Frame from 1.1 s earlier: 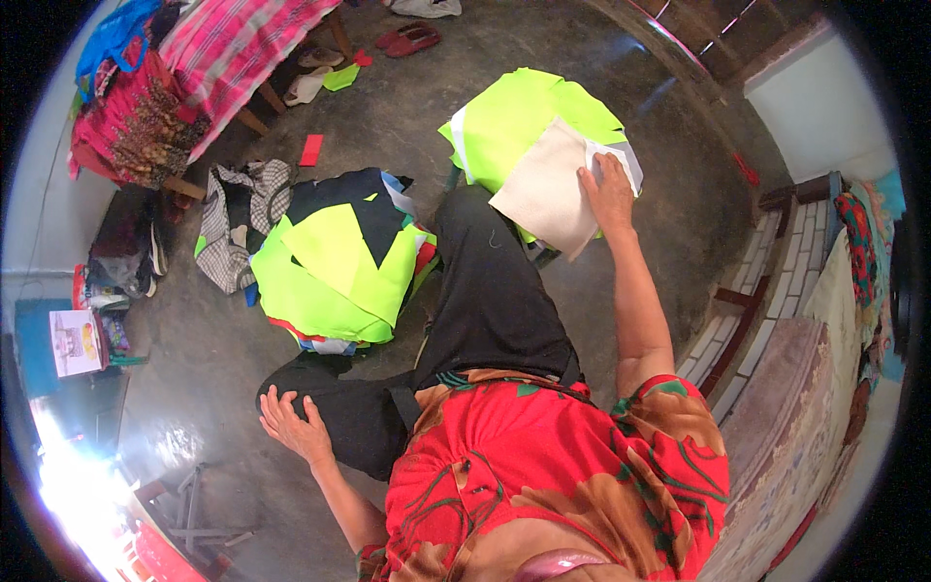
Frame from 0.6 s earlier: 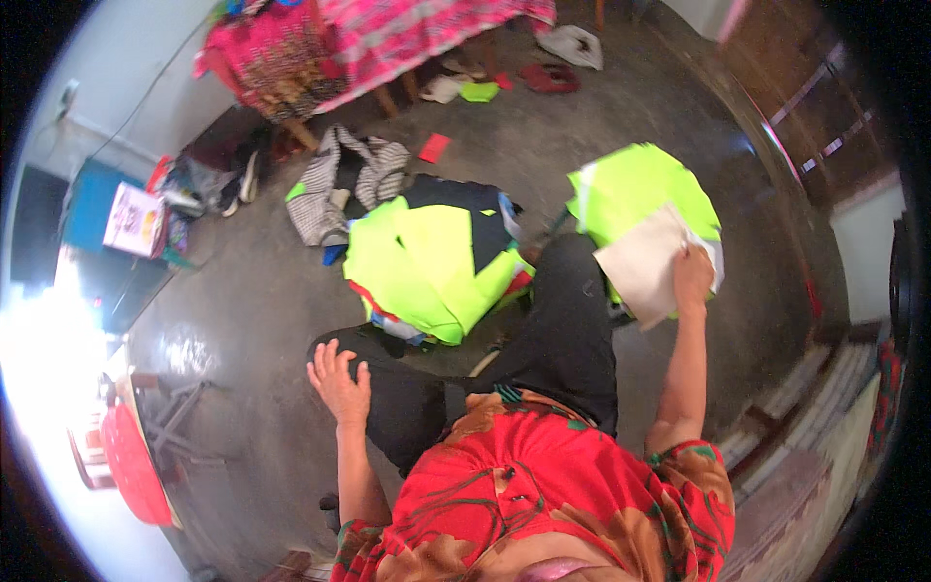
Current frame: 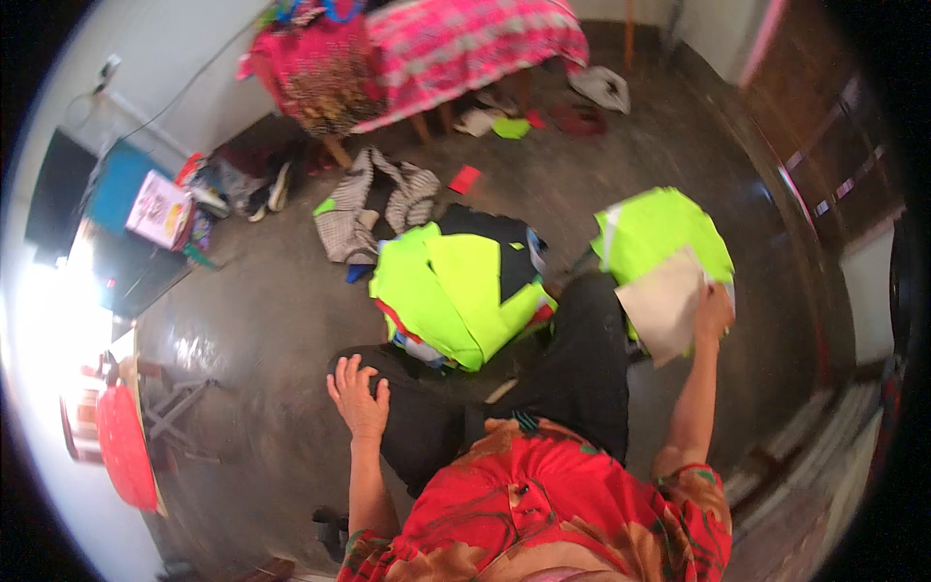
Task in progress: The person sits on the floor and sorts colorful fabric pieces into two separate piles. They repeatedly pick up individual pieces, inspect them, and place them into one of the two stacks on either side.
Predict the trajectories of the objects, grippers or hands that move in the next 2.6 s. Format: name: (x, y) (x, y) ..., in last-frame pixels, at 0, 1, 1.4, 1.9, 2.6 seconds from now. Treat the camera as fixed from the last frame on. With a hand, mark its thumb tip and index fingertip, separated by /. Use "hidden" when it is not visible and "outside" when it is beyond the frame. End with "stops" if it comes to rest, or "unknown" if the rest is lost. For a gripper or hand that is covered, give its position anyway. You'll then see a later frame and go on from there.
small white fabric piece: (714, 290) (623, 274) (521, 331) (462, 305) (444, 277)
left hand: (383, 383)/(373, 375) (376, 385)/(367, 377) (495, 352)/(493, 331) (454, 299)/(447, 285) (437, 326)/(417, 305)
right hand: (708, 288)/(711, 290) (655, 270)/(643, 254) (550, 310)/(530, 303) (532, 312)/(520, 319) (516, 326)/(509, 330)

